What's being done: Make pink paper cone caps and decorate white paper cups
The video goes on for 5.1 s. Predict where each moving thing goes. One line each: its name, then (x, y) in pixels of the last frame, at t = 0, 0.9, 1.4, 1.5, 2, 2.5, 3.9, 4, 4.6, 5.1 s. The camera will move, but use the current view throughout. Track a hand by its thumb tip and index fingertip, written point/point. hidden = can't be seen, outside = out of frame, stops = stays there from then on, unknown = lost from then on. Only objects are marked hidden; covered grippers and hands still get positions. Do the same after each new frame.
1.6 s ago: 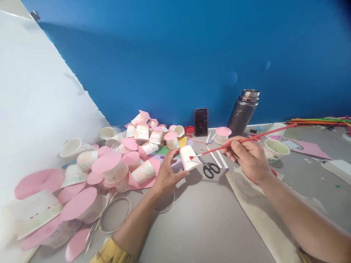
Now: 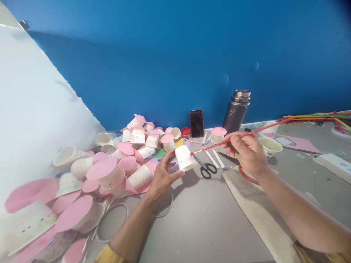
long red paintbrush: (241, 136) (239, 137) (237, 138) (238, 138) (239, 137) (240, 136) (235, 139) (234, 140) (239, 138) (238, 139)
left hand: (184, 171)/(176, 151) (185, 173)/(179, 151) (185, 173)/(179, 151) (185, 173)/(179, 151) (186, 173)/(179, 151) (186, 173)/(178, 151) (186, 176)/(182, 153) stops
right hand: (231, 136)/(223, 141) (232, 136)/(223, 141) (228, 139)/(220, 144) (229, 138)/(220, 143) (230, 137)/(221, 143) (231, 135)/(223, 141) (223, 140)/(222, 146) stops

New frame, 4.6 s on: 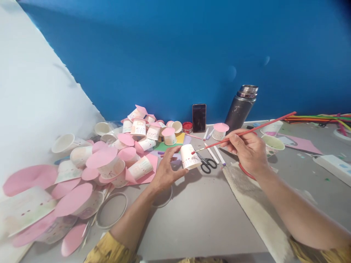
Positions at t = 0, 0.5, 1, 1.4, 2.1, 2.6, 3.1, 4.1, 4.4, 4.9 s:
white paper cup: (190, 157) (190, 157) (189, 155) (189, 154) (190, 155) (189, 155) (189, 154) (188, 156) (193, 157) (195, 164)
long red paintbrush: (243, 133) (243, 134) (245, 131) (243, 133) (244, 133) (247, 131) (249, 131) (249, 136) (216, 154) (213, 160)
left hand: (186, 170)/(184, 147) (187, 169)/(183, 147) (186, 168)/(183, 145) (186, 168)/(182, 144) (187, 168)/(182, 145) (187, 168)/(182, 144) (187, 168)/(182, 144) (187, 168)/(182, 146) (193, 172)/(181, 143) (195, 178)/(187, 146)
right hand: (230, 135)/(226, 139) (228, 136)/(225, 141) (235, 131)/(230, 136) (234, 132)/(229, 138) (231, 134)/(226, 140) (234, 132)/(229, 138) (236, 131)/(231, 137) (223, 139)/(222, 137) (202, 176)/(202, 141) (201, 183)/(196, 149)

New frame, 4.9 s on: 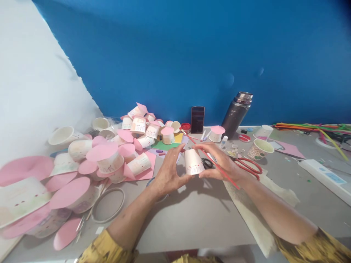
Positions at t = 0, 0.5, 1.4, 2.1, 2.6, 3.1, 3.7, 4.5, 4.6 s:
white paper cup: (193, 162) (198, 155) (187, 149) (187, 149) (187, 149) (187, 149) (185, 152) (184, 158) (184, 159)
long red paintbrush: (210, 159) (215, 149) (242, 137) (241, 138) (242, 137) (244, 136) (243, 139) (239, 145) (239, 144)
left hand: (192, 175)/(186, 145) (196, 173)/(191, 146) (187, 163)/(179, 142) (187, 163)/(179, 142) (187, 163)/(179, 142) (187, 163)/(179, 141) (186, 164)/(178, 143) (190, 167)/(181, 147) (191, 168)/(181, 148)
right hand: (198, 179)/(195, 147) (212, 159)/(204, 139) (236, 135)/(232, 136) (234, 139)/(230, 140) (235, 137)/(231, 138) (237, 136)/(233, 138) (233, 140)/(229, 141) (225, 149)/(222, 148) (224, 149)/(222, 149)

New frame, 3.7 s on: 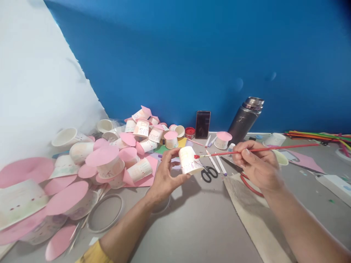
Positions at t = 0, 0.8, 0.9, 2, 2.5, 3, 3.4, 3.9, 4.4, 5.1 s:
white paper cup: (189, 160) (187, 167) (187, 167) (188, 166) (188, 166) (188, 165) (188, 166) (188, 167) (189, 166) (189, 163)
long red paintbrush: (256, 150) (251, 156) (251, 156) (251, 155) (253, 154) (259, 152) (259, 152) (251, 155) (256, 152) (254, 153)
left hand: (189, 174)/(182, 150) (193, 177)/(184, 155) (194, 178)/(185, 156) (194, 179)/(185, 156) (194, 179)/(185, 155) (194, 179)/(184, 154) (193, 179)/(184, 155) (194, 180)/(185, 156) (193, 179)/(185, 155) (191, 177)/(183, 153)
right hand: (243, 151)/(239, 151) (233, 160)/(231, 158) (233, 160)/(230, 159) (233, 157)/(230, 157) (235, 156)/(233, 157) (238, 155)/(235, 155) (239, 154)/(236, 154) (232, 157)/(230, 158) (238, 154)/(235, 155) (234, 156)/(232, 157)

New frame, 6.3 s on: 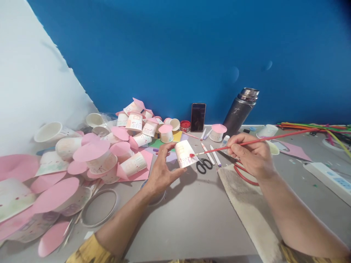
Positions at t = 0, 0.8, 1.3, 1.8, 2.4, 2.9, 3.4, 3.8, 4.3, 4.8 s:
white paper cup: (185, 154) (187, 154) (186, 152) (170, 146) (179, 149) (172, 152) (170, 152) (169, 152) (174, 145) (192, 160)
long red paintbrush: (248, 143) (251, 141) (255, 139) (264, 137) (223, 148) (197, 138) (197, 102) (193, 101) (187, 100) (187, 100)
left hand: (185, 167)/(177, 145) (185, 167)/(178, 145) (185, 166)/(178, 144) (167, 153)/(173, 141) (180, 163)/(171, 142) (176, 158)/(167, 140) (174, 158)/(165, 142) (174, 159)/(166, 142) (177, 158)/(169, 141) (187, 174)/(187, 145)
right hand: (232, 145)/(229, 147) (233, 143)/(230, 146) (236, 140)/(233, 143) (238, 131)/(234, 132) (220, 143)/(213, 137) (198, 135)/(190, 129) (192, 104)/(190, 108) unknown

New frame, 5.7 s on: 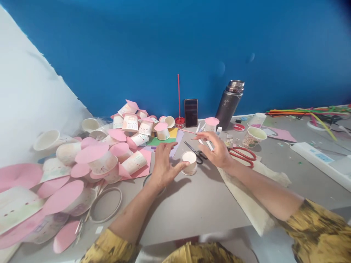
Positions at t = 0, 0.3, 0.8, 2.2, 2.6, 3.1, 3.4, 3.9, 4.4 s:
left hand: (188, 161)/(178, 145) (191, 159)/(186, 146) (180, 156)/(172, 141) (162, 149)/(168, 151) (166, 152)/(172, 152) (164, 150)/(171, 153) (164, 148)/(169, 157) (128, 188)/(132, 190) (128, 182)/(131, 183)
right hand: (199, 144)/(196, 135) (201, 142)/(197, 136) (201, 142)/(198, 135) (221, 142)/(222, 145) (207, 145)/(208, 146) (208, 138)/(212, 146) (203, 146)/(203, 146) (201, 150)/(199, 152) (164, 198)/(161, 200)

